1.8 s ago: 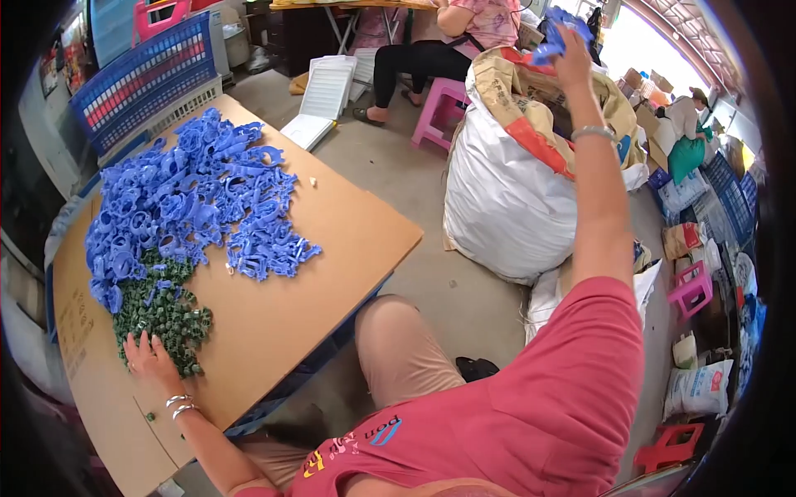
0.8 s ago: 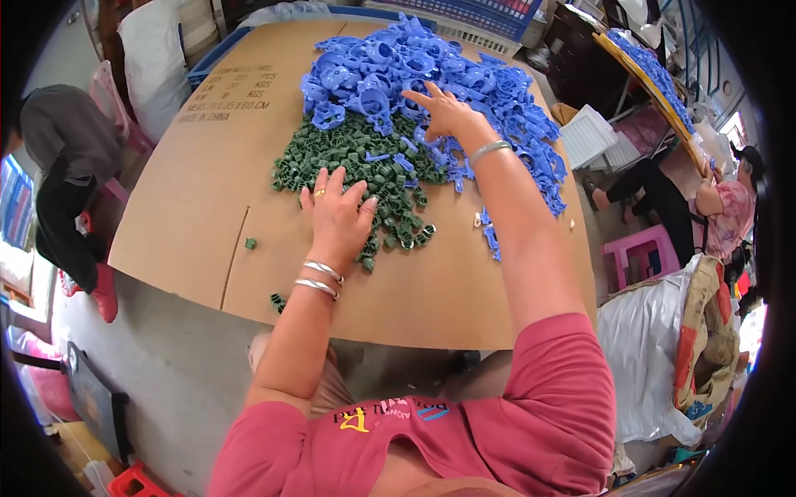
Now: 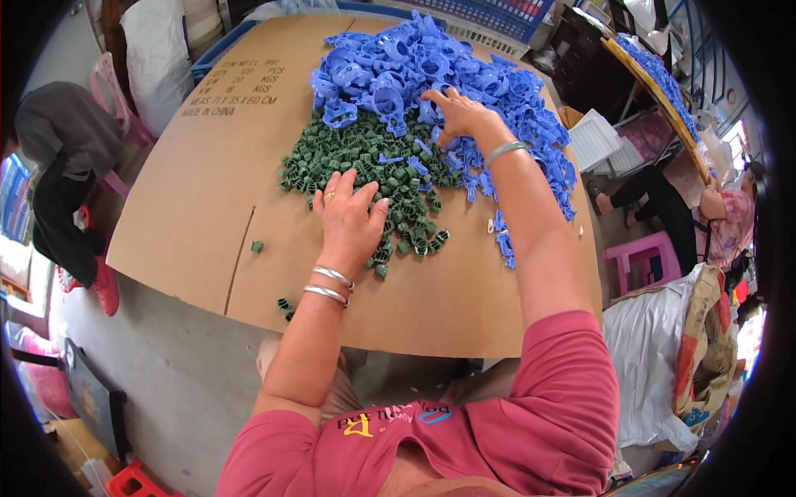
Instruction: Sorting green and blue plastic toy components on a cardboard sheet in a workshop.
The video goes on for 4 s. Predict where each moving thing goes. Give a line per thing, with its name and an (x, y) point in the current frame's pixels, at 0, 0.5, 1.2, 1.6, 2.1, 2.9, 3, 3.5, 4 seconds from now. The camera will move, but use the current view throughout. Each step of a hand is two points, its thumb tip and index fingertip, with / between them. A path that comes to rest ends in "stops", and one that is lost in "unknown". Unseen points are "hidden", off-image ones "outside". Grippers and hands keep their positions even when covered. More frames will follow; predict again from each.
bunch of blue plastic parts: (438, 108) (443, 101) (579, 153) hidden hidden hidden hidden hidden hidden
bunch of blue plastic parts: hidden hidden hidden hidden (488, 150) (510, 137) (535, 142) (745, 290) hidden
left hand: (383, 203)/(375, 187) (382, 201)/(374, 185) (380, 194)/(372, 179) (348, 194)/(339, 179) (363, 198)/(354, 182) (373, 198)/(364, 183) (375, 198)/(366, 183) (360, 194)/(353, 177) (373, 197)/(364, 186)
right hand: (446, 145)/(422, 93) (451, 132)/(435, 89) (593, 156)/(609, 136) unknown

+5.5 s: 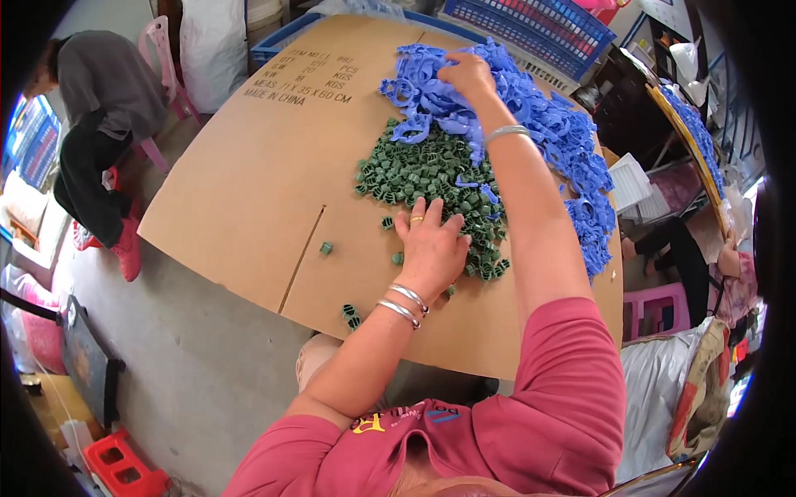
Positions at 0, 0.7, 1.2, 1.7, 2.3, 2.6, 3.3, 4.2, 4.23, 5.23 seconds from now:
bunch of blue plastic parts: (440, 70) (617, 205) (725, 370) hidden hidden hidden hidden hidden hidden hidden
bunch of blue plastic parts: hidden hidden hidden (478, 112) (478, 112) (479, 112) (508, 105) hidden hidden hidden
left hand: (462, 239)/(457, 222) (440, 219)/(435, 202) (391, 207)/(385, 191) (418, 214)/(411, 196) (427, 220)/(419, 204) (435, 221)/(428, 205) (433, 214)/(425, 200) (401, 206)/(393, 192) (411, 207)/(404, 194) (436, 227)/(429, 212)
right hand: (440, 75)/(447, 59) (637, 203)/(629, 200) (721, 386)/(732, 373) (656, 259)/(670, 240) (489, 134)/(460, 96) (491, 128)/(470, 106) (519, 126)/(532, 89) unknown

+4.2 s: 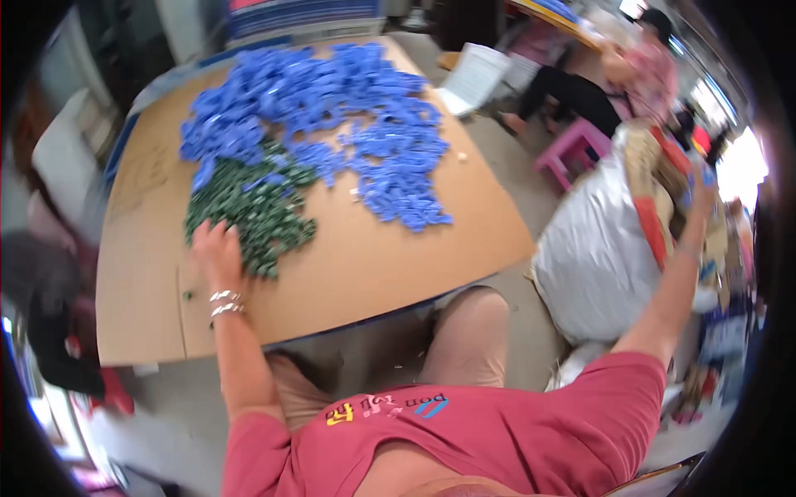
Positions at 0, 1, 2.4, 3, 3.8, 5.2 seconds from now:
bunch of blue plastic parts: hidden (261, 101) (639, 129) hidden hidden hidden
bunch of blue plastic parts: hidden hidden hidden (312, 90) (292, 85) (614, 106)
left hand: (226, 235)/(217, 229) (242, 238)/(234, 230) (206, 238)/(198, 231) (223, 236)/(213, 229) (243, 244)/(235, 234) (218, 237)/(209, 231)
right hand: (674, 146)/(691, 147) (263, 127)/(246, 95) (662, 121)/(658, 114) (511, 113)/(514, 100) (311, 102)/(274, 75) (601, 148)/(601, 125)

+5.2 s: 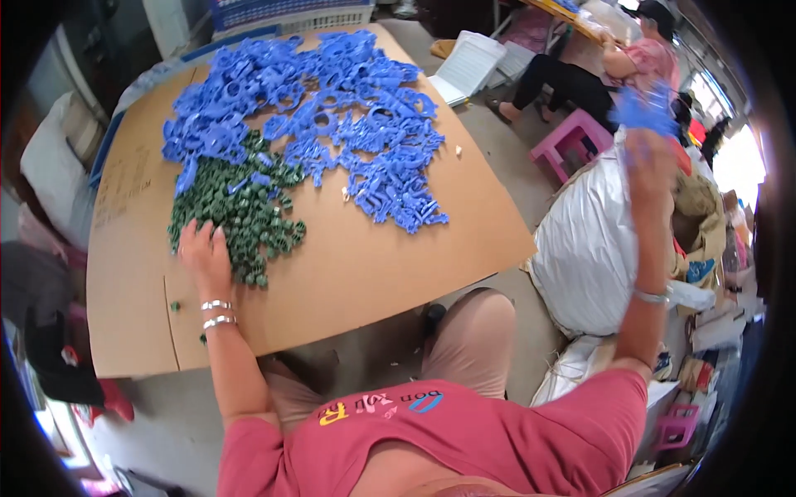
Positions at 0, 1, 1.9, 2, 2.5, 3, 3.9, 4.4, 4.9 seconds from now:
bunch of blue plastic parts: (224, 137) (227, 132) (291, 90) (327, 104) (703, 165) hidden hidden hidden hidden
bunch of blue plastic parts: hidden hidden hidden hidden hidden hidden (430, 76) (723, 151) hidden
left hand: (217, 231)/(208, 224) (234, 225)/(228, 217) (235, 222)/(228, 215) (230, 226)/(223, 219) stops
right hand: (627, 154)/(629, 130) (239, 137)/(225, 118) (301, 83)/(298, 85) (349, 91)/(341, 89) (706, 171)/(716, 170) (428, 115)/(429, 82) (430, 77)/(425, 61) (710, 158)/(715, 145) (457, 165)/(443, 140)

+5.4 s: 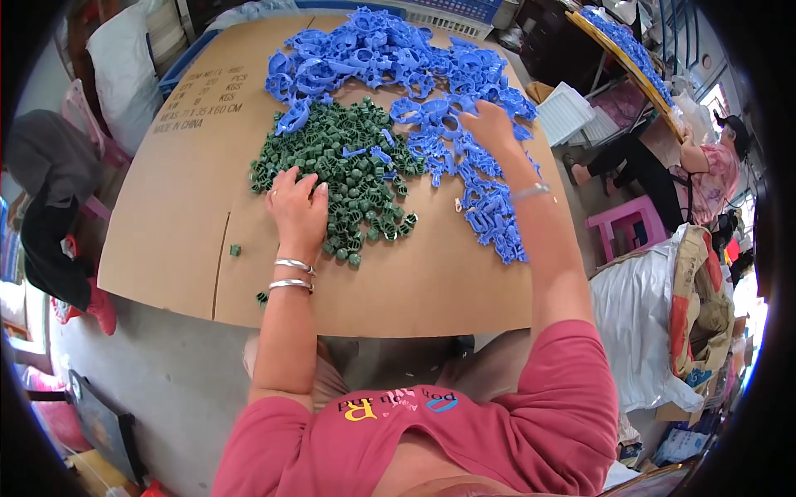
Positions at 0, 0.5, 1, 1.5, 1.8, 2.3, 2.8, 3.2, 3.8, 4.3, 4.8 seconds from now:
bunch of blue plastic parts: (470, 112) (436, 106) (422, 105) (512, 117) (680, 232) hidden hidden hidden hidden hidden hidden
bunch of blue plastic parts: hidden hidden hidden (434, 136) (434, 136) (434, 136) (428, 130) (412, 87) (415, 90) (391, 108) (622, 197)
right hand: (467, 120)/(478, 113) (414, 115)/(431, 93) (424, 122)/(414, 99) (531, 113)/(524, 82) (654, 235)/(685, 220) (699, 270)/(706, 268) (434, 142)/(428, 116) (417, 94)/(422, 78) (414, 106)/(421, 83) (394, 127)/(396, 94) (603, 220)/(623, 196)

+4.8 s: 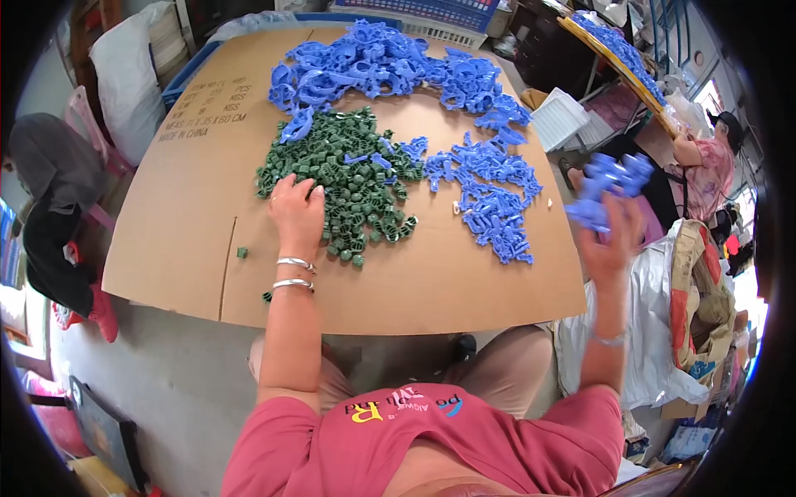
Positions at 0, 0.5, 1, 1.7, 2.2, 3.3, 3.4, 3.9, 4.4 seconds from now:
bunch of blue plastic parts: (297, 125) (297, 125) (297, 127) (305, 86) (303, 91) (323, 90) (329, 88) (413, 70) (718, 229)
left hand: (319, 190)/(311, 182) (327, 190)/(319, 183) (333, 196)/(326, 188) (343, 205)/(337, 195) (348, 208)/(340, 196) (341, 206)/(335, 195) (344, 205)/(336, 194) (342, 195)/(335, 186) (326, 192)/(317, 183)
right hand: (594, 215)/(611, 190) (675, 214)/(684, 204) (308, 123)/(325, 120) (304, 94)/(309, 56) (308, 119)/(299, 87) (331, 101)/(316, 85) (337, 98)/(319, 80) (414, 68)/(425, 36) (721, 238)/(738, 231)

